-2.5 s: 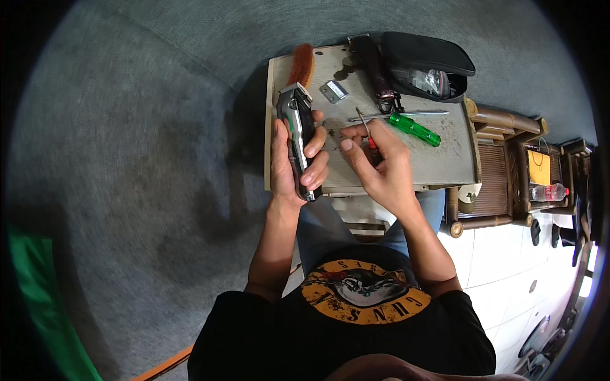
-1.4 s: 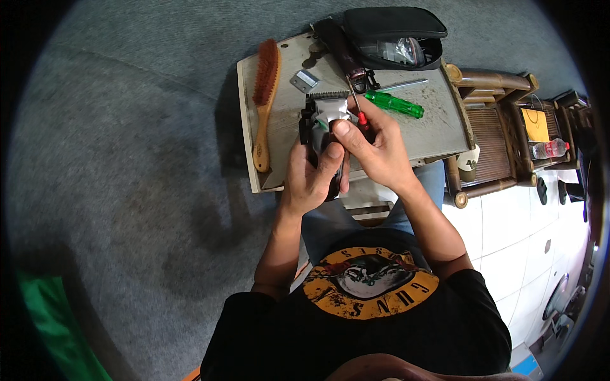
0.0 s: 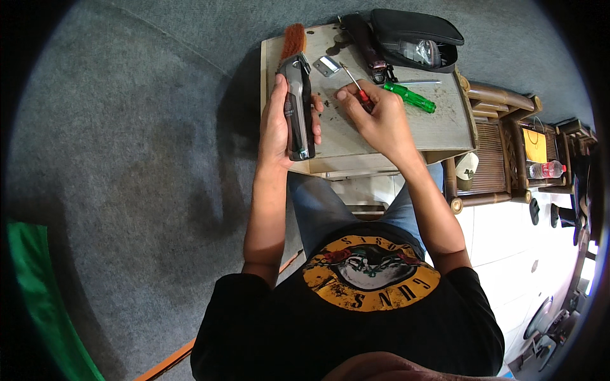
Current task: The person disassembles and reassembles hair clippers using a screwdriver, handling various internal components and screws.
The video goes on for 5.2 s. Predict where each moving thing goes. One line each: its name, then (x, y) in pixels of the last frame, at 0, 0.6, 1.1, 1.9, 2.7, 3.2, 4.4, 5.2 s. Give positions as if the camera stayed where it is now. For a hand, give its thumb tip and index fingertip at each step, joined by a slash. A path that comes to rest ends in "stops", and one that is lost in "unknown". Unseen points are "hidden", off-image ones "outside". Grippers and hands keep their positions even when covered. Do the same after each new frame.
black hair clipper body: (304, 110) (296, 122) (293, 123) (295, 122) (286, 80) (279, 86) (304, 43) (301, 39)
silver clipper cover: (295, 107) (285, 117) (285, 119) (304, 116) (295, 76) (289, 82) (311, 59) (310, 56)
left hand: (274, 76)/(307, 87) (259, 87)/(311, 91) (257, 89)/(309, 93) (279, 88)/(321, 87) (285, 41)/(303, 59) (278, 48)/(298, 63) (326, 41)/(293, 41) (324, 42)/(289, 31)

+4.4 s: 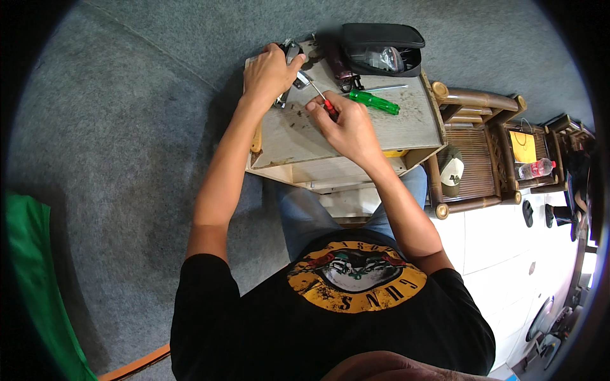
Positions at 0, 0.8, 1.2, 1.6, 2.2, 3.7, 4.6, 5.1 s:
silver clipper cover: (290, 74) (289, 72) (294, 69) (301, 67) stops
small red-handled screwdriver: (328, 105) (329, 101) (327, 101) (328, 103) (329, 109) hidden (332, 100) (362, 105)
left hand: (304, 57)/(275, 58) (302, 58)/(272, 49) (299, 64)/(270, 49) (305, 80)/(286, 68) (277, 90)/(261, 80) (281, 108)/(265, 90) (283, 103)/(265, 89) (305, 84)/(305, 91)
right hand: (312, 106)/(321, 115) (312, 103)/(320, 108) (311, 104)/(322, 112) (312, 105)/(323, 114) (311, 110)/(318, 117) (314, 100)/(316, 110) (313, 104)/(315, 106) (344, 98)/(351, 113)

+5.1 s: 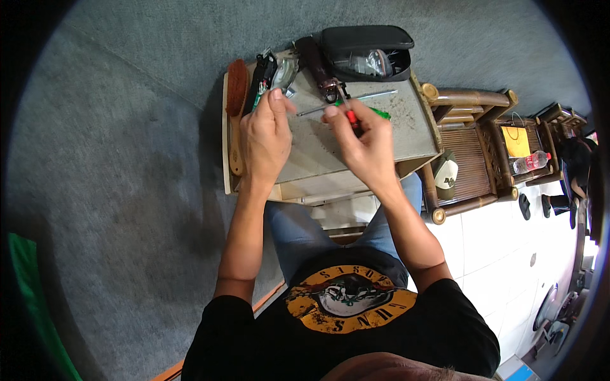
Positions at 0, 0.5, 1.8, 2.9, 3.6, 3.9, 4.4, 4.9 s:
maroon hair clipper: (316, 67) (316, 67) (298, 60) (274, 139) (285, 145) (284, 146) (289, 146) (289, 147)
small red-handled screwdriver: (350, 115) (377, 112) (365, 111) (327, 110) (321, 121) (319, 121) (363, 137) (364, 140)
left hand: (286, 97)/(287, 104) (294, 78)/(283, 78) (303, 75)/(275, 60) (245, 109)/(285, 102) (284, 119)/(290, 112) (293, 120)/(294, 114) (295, 121)/(301, 113) (295, 124)/(302, 111)
right hand: (329, 110)/(338, 125) (361, 108)/(363, 111) (352, 109)/(359, 115) (323, 116)/(326, 113) (323, 125)/(314, 113) (315, 122)/(305, 115) (365, 109)/(369, 131) (370, 103)/(378, 138)

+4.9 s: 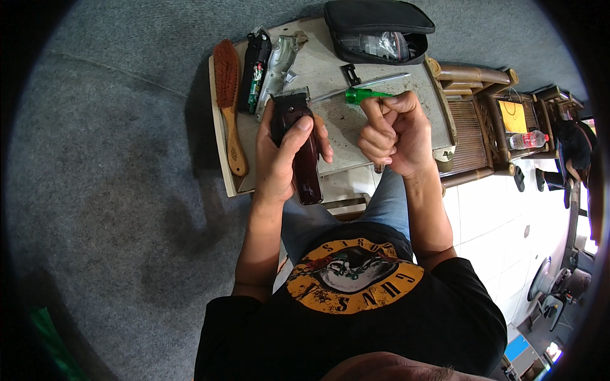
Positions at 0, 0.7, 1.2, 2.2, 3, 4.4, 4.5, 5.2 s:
small red-handled screwdriver: (380, 133) (378, 133) (378, 133) (378, 137) (377, 131) (366, 125) (367, 125) (373, 128)
right hand: (388, 93)/(394, 131) (382, 105)/(389, 140) (381, 101)/(389, 139) (375, 102)/(384, 141) (374, 94)/(375, 139) (372, 92)/(345, 130) (373, 92)/(345, 130) (379, 94)/(378, 135)

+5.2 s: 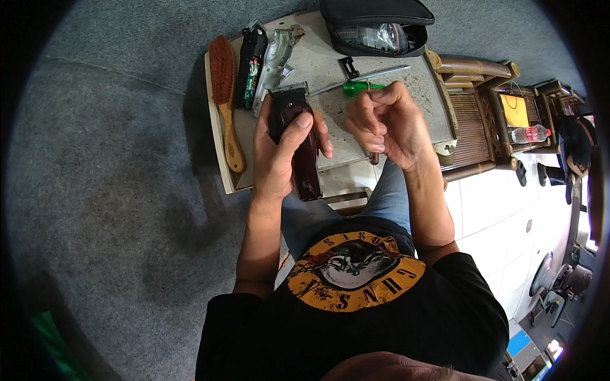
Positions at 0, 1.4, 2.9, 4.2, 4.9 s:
small red-handled screwdriver: (372, 122) (368, 122) (386, 110) (383, 107) (381, 107)
right hand: (378, 87)/(377, 128) (377, 76)/(371, 113) (399, 76)/(403, 124) (393, 81)/(399, 121) (387, 82)/(393, 123)

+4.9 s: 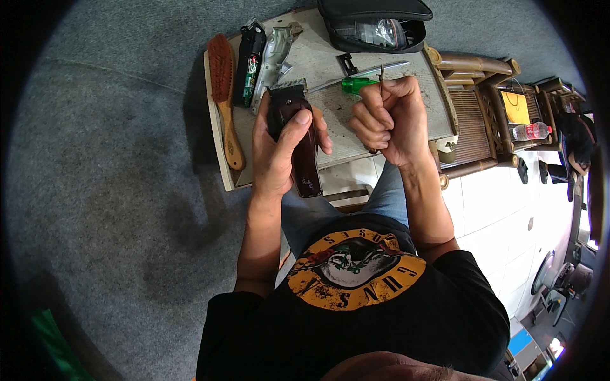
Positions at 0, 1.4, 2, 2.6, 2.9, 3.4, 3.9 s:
maroon hair clipper: (298, 141) (297, 148) (303, 155) (304, 159) stops
small red-handled screwdriver: (380, 103) (352, 110) (338, 126) stops
left hand: (305, 111)/(304, 100) (287, 110)/(307, 98) (303, 110)/(308, 99) (304, 113)/(307, 105) stops
right hand: (386, 77)/(392, 119) (354, 78)/(336, 113) (328, 114)/(325, 110) (323, 128)/(325, 120) (328, 132)/(314, 114) (326, 129)/(315, 112) (322, 132)/(331, 125)

